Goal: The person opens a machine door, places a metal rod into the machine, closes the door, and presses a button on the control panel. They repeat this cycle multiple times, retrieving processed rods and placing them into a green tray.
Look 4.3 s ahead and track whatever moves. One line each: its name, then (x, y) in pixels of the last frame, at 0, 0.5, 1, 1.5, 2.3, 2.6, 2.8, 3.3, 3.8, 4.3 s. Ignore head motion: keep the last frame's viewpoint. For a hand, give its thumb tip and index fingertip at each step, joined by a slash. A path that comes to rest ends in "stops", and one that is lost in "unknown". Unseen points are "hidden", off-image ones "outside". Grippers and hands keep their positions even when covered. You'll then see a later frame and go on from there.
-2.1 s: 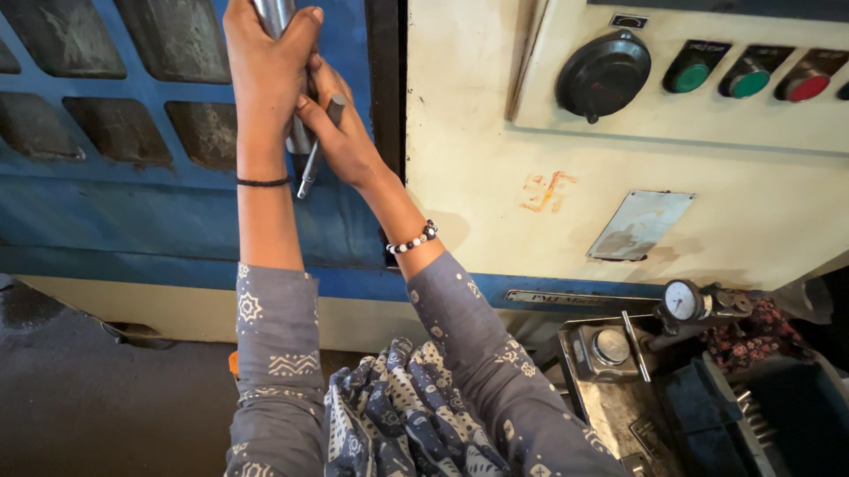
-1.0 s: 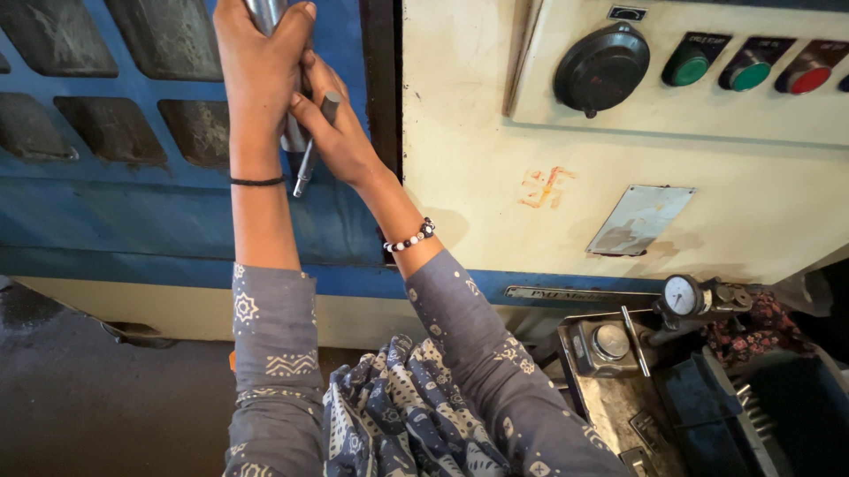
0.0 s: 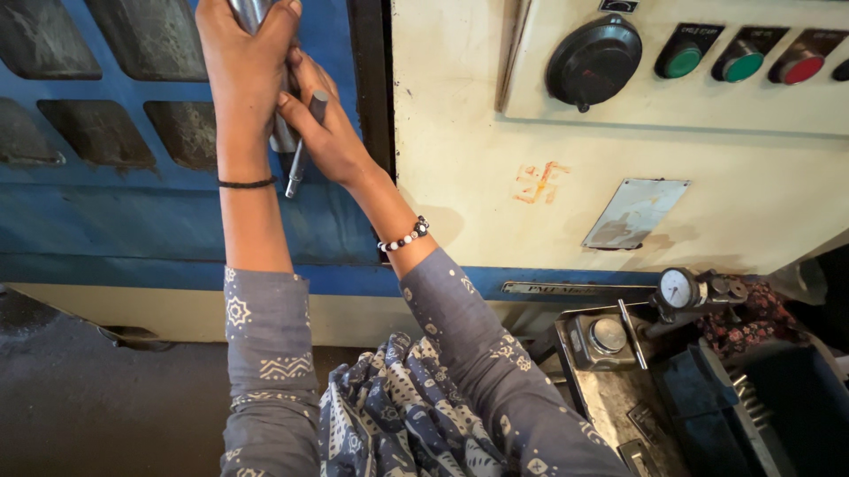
left hand: outside/(282, 15) outside/(280, 15) outside/(286, 15) outside/(281, 13) outside/(274, 6) outside outside outside outside outside

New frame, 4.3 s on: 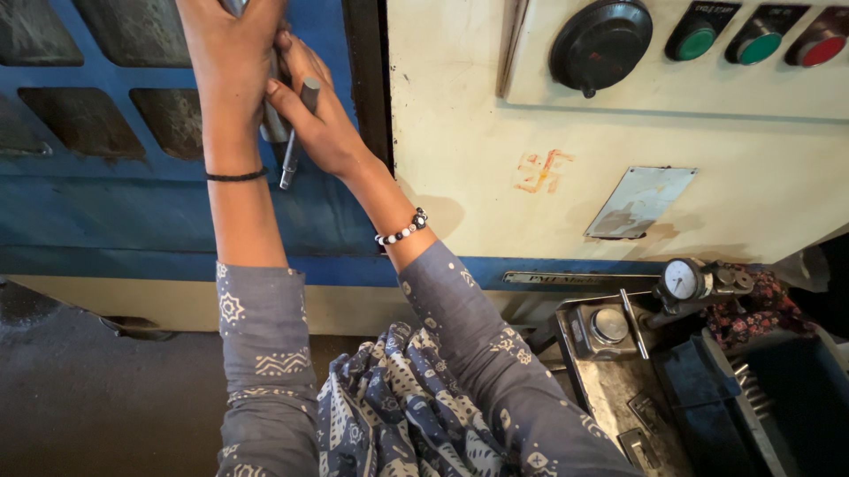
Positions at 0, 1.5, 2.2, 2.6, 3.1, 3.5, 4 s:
left hand: outside outside outside outside outside/(274, 9) outside outside

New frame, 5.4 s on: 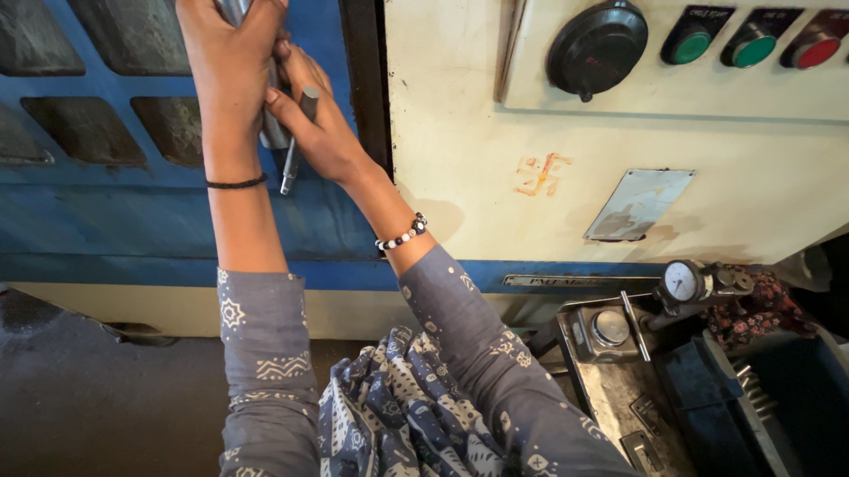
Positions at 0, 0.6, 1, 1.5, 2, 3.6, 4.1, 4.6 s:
blue sliding machine door with steel handle: (157, 130) (160, 128) (158, 127) (158, 129) (157, 129) (258, 194) (247, 180) (186, 91)
steel rod: (297, 142) (302, 140) (300, 139) (300, 141) (298, 139) (248, 149) (256, 150) (275, 146)
left hand: outside/(266, 3) outside outside outside outside unknown
right hand: (272, 98)/(282, 39) (278, 94)/(286, 38) (277, 94)/(286, 37) (275, 95)/(284, 38) (274, 94)/(284, 36) (219, 118)/(229, 70) (224, 114)/(235, 64) (243, 103)/(251, 53)

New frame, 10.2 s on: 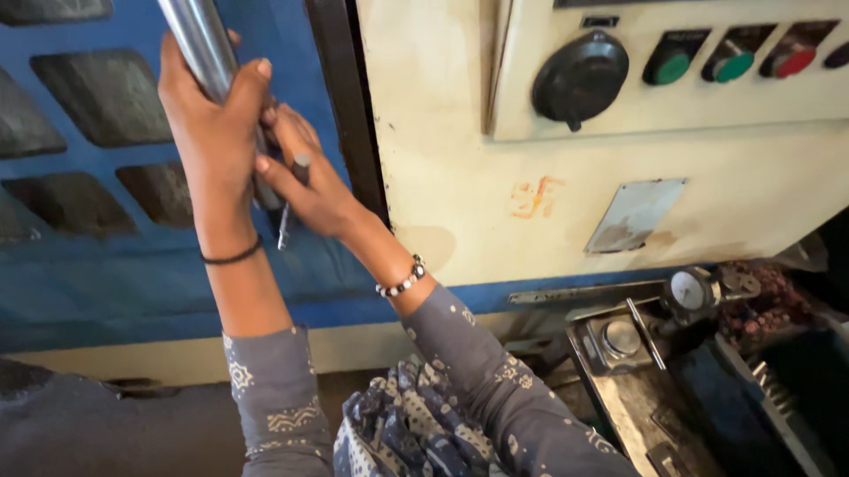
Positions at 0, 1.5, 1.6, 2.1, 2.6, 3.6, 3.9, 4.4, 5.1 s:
blue sliding machine door with steel handle: (139, 172) outside outside outside outside outside outside outside outside
steel rod: (292, 203) (282, 238) (280, 253) (290, 258) (255, 191) (256, 175) (228, 161) (225, 172) (193, 155)
steel rod: hidden hidden hidden (137, 96) (137, 96) (168, 103) (136, 79) (147, 96) (123, 88)
left hand: (261, 65)/(228, 41) (65, 199)/(13, 203) (28, 202)/outside outside outside outside outside outside outside
right hand: (261, 166)/(266, 106) (260, 213)/(252, 218) (268, 215)/(265, 216) (299, 211)/(288, 230) (249, 154)/(245, 163) (295, 149)/(268, 159) (266, 140)/(247, 159) (231, 151)/(227, 167) (184, 197)/(221, 160)

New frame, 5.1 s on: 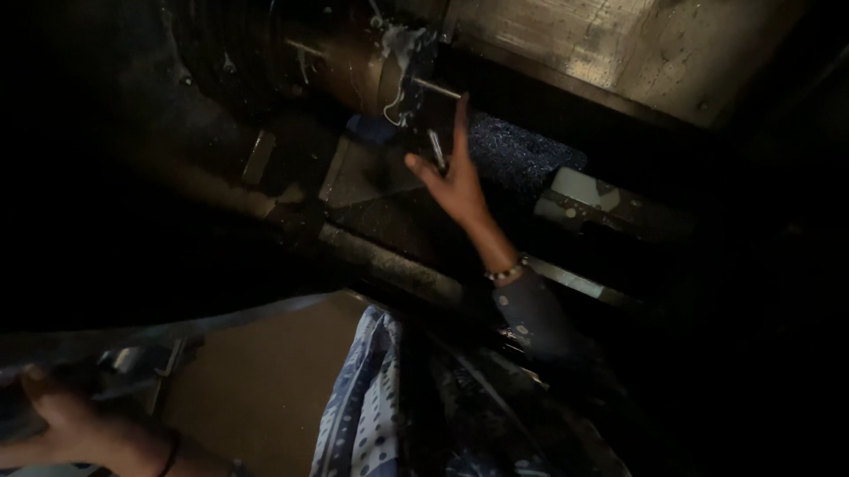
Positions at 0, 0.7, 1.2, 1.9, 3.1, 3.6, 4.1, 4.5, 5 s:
blue sliding machine door with steel handle: (93, 344) (101, 288) (44, 240) outside (437, 448) (495, 431) (465, 313) (508, 363) (508, 363)
steel rod: (439, 89) (435, 78) (442, 62) (470, 45) hidden hidden hidden hidden hidden
steel rod: (438, 150) (457, 160) (440, 162) (420, 196) hidden outside outside outside outside
left hand: (52, 384)/(0, 401) (68, 350)/(30, 354) (81, 316)/(52, 315) (124, 273)/(49, 273) (472, 354)/(460, 322) (498, 401)/(497, 369) (403, 312)/(391, 281) (516, 406)/(517, 391) (556, 438)/(572, 441)
right hand: (412, 161)/(469, 101) (424, 163)/(466, 86) (427, 139)/(472, 66) (453, 114)/(499, 60) unknown

